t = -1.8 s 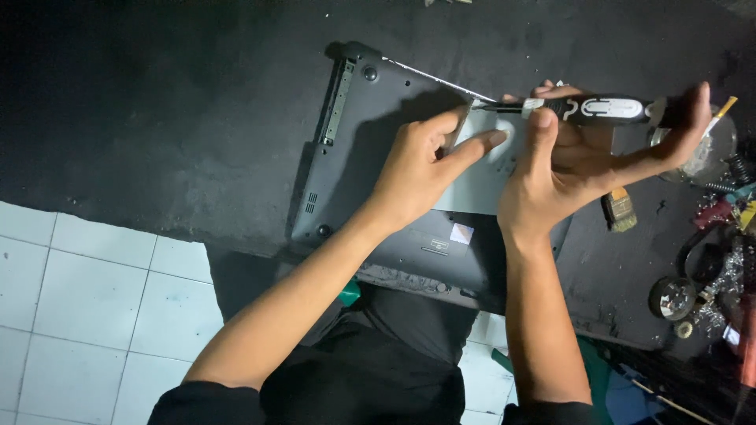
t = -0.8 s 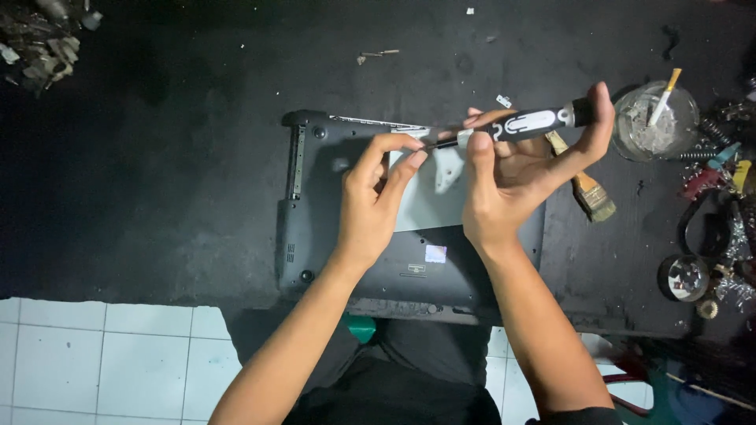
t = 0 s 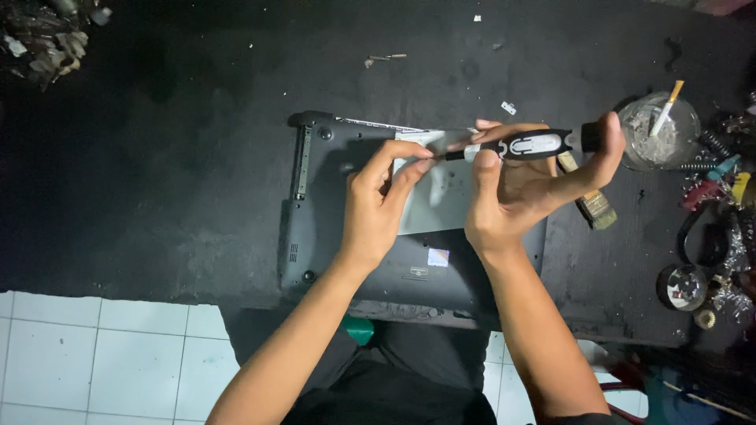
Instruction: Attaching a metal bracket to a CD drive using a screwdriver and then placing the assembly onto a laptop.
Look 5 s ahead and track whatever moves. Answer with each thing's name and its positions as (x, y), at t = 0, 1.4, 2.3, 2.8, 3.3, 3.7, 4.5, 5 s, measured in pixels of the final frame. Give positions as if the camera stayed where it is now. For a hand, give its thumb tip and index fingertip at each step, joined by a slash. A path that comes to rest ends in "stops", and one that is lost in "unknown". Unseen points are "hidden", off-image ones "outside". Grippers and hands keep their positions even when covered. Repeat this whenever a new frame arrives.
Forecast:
black and white screwdriver: (520, 146) (521, 166) (502, 179) (501, 178) (490, 181) (491, 179) (490, 180) (474, 187)
right hand: (495, 143)/(603, 125) (494, 173)/(613, 171) (474, 173)/(567, 198) (476, 173)/(569, 189) (449, 190)/(538, 194) (475, 175)/(550, 197) (473, 176)/(549, 194) (439, 175)/(528, 203)

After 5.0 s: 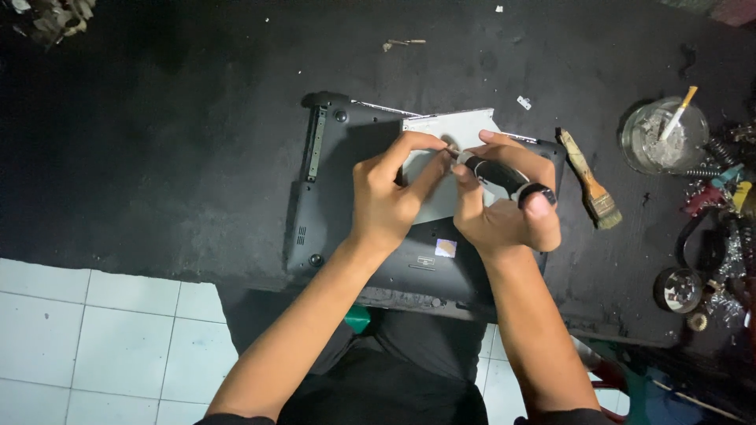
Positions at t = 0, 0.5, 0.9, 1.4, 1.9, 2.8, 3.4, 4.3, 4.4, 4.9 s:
silver CD drive: (452, 166) (452, 164) (470, 164) (465, 165) (466, 165) (452, 169) (456, 166) stops
black and white screwdriver: (497, 176) (494, 171) (559, 154) (510, 158) (488, 169) (451, 165) (445, 168) (456, 163) (449, 164) (458, 159)
left hand: (449, 154)/(445, 156) (443, 152)/(440, 153) (446, 144)/(452, 161) (450, 152)/(453, 154) (453, 155)/(446, 164) (441, 152)/(443, 157) (440, 152)/(444, 137) (443, 147)/(442, 135) (446, 149)/(442, 131) (446, 157)/(438, 126)
right hand: (459, 162)/(554, 193) (460, 160)/(551, 186) (530, 143)/(652, 171) (481, 154)/(579, 179) (452, 153)/(569, 184) (448, 154)/(479, 187) (416, 176)/(487, 183) (426, 157)/(503, 185) (423, 160)/(497, 180) (423, 153)/(505, 173)

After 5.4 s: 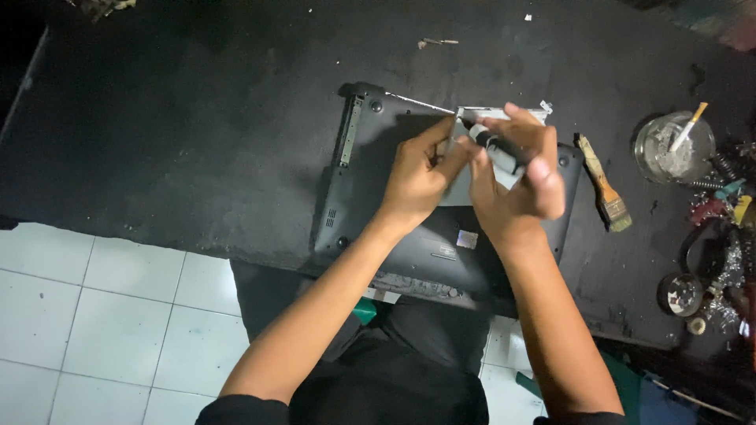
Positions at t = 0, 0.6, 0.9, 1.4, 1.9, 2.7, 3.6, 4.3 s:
silver CD drive: (490, 158) (493, 158) (493, 159) (493, 159) (486, 157) (440, 178) (446, 176) (497, 188)
black and white screwdriver: (497, 148) (501, 146) (499, 144) (502, 146) outside (629, 74) (616, 74) (616, 100)
left hand: (472, 143)/(472, 126) (478, 148)/(474, 139) (471, 148)/(473, 131) (462, 146)/(467, 124) (469, 143)/(470, 126) (419, 173)/(386, 129) (444, 201)/(409, 131) (484, 202)/(461, 148)
right hand: (466, 140)/(538, 167) (471, 151)/(545, 150) (474, 144)/(531, 144) (475, 139)/(516, 150) (747, 119)/outside (610, 72)/(690, 43) (591, 79)/(662, 46) (609, 95)/(680, 72)

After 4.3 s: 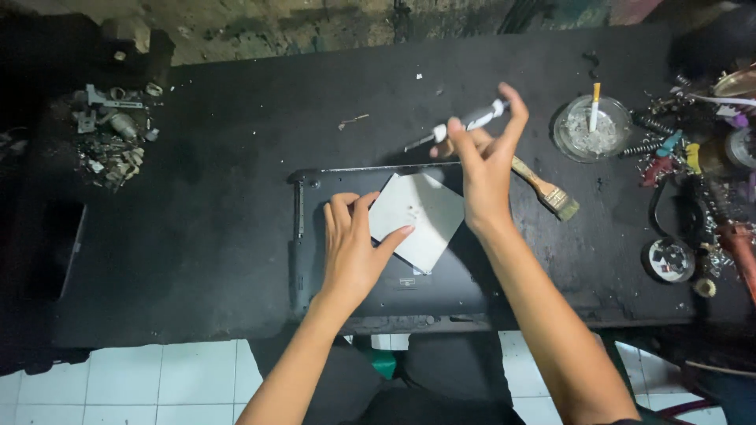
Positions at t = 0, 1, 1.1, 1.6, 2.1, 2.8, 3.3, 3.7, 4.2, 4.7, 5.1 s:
silver CD drive: (417, 220) (408, 215) (407, 216) (407, 217) (406, 217) (413, 220) (393, 209) (392, 217) (382, 215) (354, 208) (341, 187)
black and white screwdriver: (467, 124) (446, 143) (445, 144) (446, 146) (439, 156) (469, 148) (534, 136) (512, 137) (505, 136) (458, 143) (405, 191)
left hand: (409, 234)/(376, 198) (392, 177)/(389, 173) (391, 177)/(389, 173) (391, 178)/(389, 175) (388, 178)/(386, 176) (414, 223)/(386, 181) (372, 207)/(366, 189) (377, 210)/(372, 199) (360, 202)/(361, 194) (328, 210)/(331, 192) (312, 191)/(303, 172)
right hand: (454, 123)/(504, 87) (431, 151)/(478, 110) (429, 151)/(479, 110) (429, 153)/(479, 112) (416, 163)/(479, 123) (448, 149)/(517, 124) (527, 127)/(588, 130) (500, 130)/(563, 124) (493, 128)/(555, 122) (460, 146)/(460, 113) (395, 182)/(379, 170)

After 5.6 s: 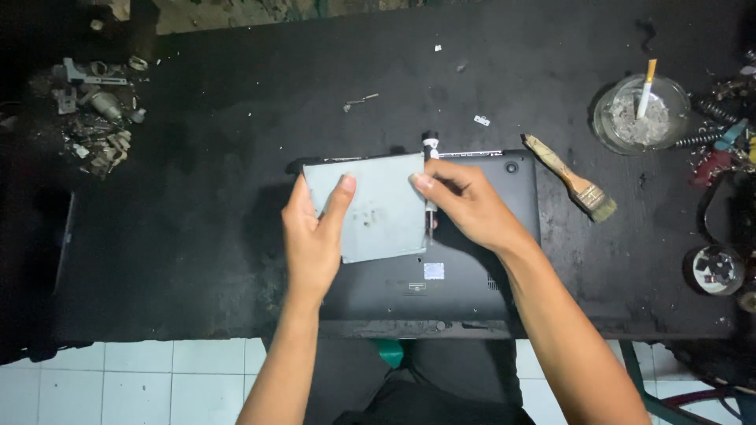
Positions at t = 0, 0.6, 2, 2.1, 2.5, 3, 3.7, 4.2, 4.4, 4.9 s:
silver CD drive: (369, 208) (368, 208) (385, 210) (391, 215) (394, 222) (385, 200) (399, 212) (391, 211) stops
black and white screwdriver: (430, 183) (431, 178) (436, 176) (434, 178) (467, 150) (492, 130) (488, 138) (462, 148) (461, 150) (469, 153)
left hand: (355, 173)/(348, 170) (336, 174)/(346, 184) (359, 193)/(359, 164) (377, 198)/(379, 171) (396, 199)/(387, 170) (325, 171)/(372, 154) (367, 179)/(384, 159) (393, 189)/(387, 184) stops
right hand: (415, 182)/(411, 198) (419, 173)/(418, 197) (423, 168)/(427, 194) (418, 173)/(422, 199) (465, 136)/(442, 149) (491, 132)/(509, 73) (463, 146)/(544, 97) (436, 155)/(506, 107) (435, 157)/(504, 111) (441, 158)/(516, 117)

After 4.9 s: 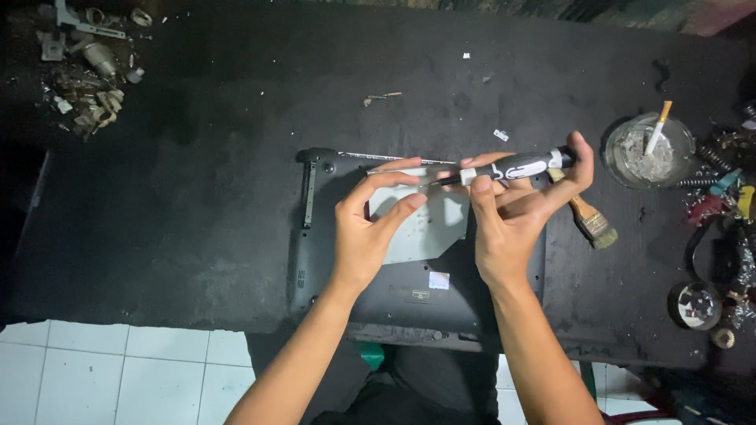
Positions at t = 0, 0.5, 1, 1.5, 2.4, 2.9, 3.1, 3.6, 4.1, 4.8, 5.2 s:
silver CD drive: (418, 216) (422, 216) (424, 216) (423, 217) (422, 217) (420, 215) (422, 215) (434, 206) (448, 264) (461, 333) (464, 338)
black and white screwdriver: (510, 169) (510, 177) (507, 175) (507, 175) (504, 174) (501, 189) (501, 178) (494, 166) (522, 226) (560, 320) (556, 346)
left hand: (421, 196)/(418, 185) (420, 193)/(421, 190) (411, 185)/(423, 189) (412, 186)/(425, 188) (412, 186)/(420, 191) (414, 187)/(421, 191) (412, 190)/(404, 157) (383, 172)/(432, 157) (384, 219)/(459, 201) (394, 296)/(482, 267) (398, 298)/(488, 274)
right hand: (480, 171)/(565, 140) (476, 178)/(562, 151) (474, 177)/(562, 149) (474, 176)/(565, 151) (473, 174)/(566, 148) (458, 186)/(564, 182) (459, 179)/(556, 158) (458, 181)/(547, 133) (491, 242)/(595, 184) (496, 304)/(682, 324) (493, 318)/(566, 347)

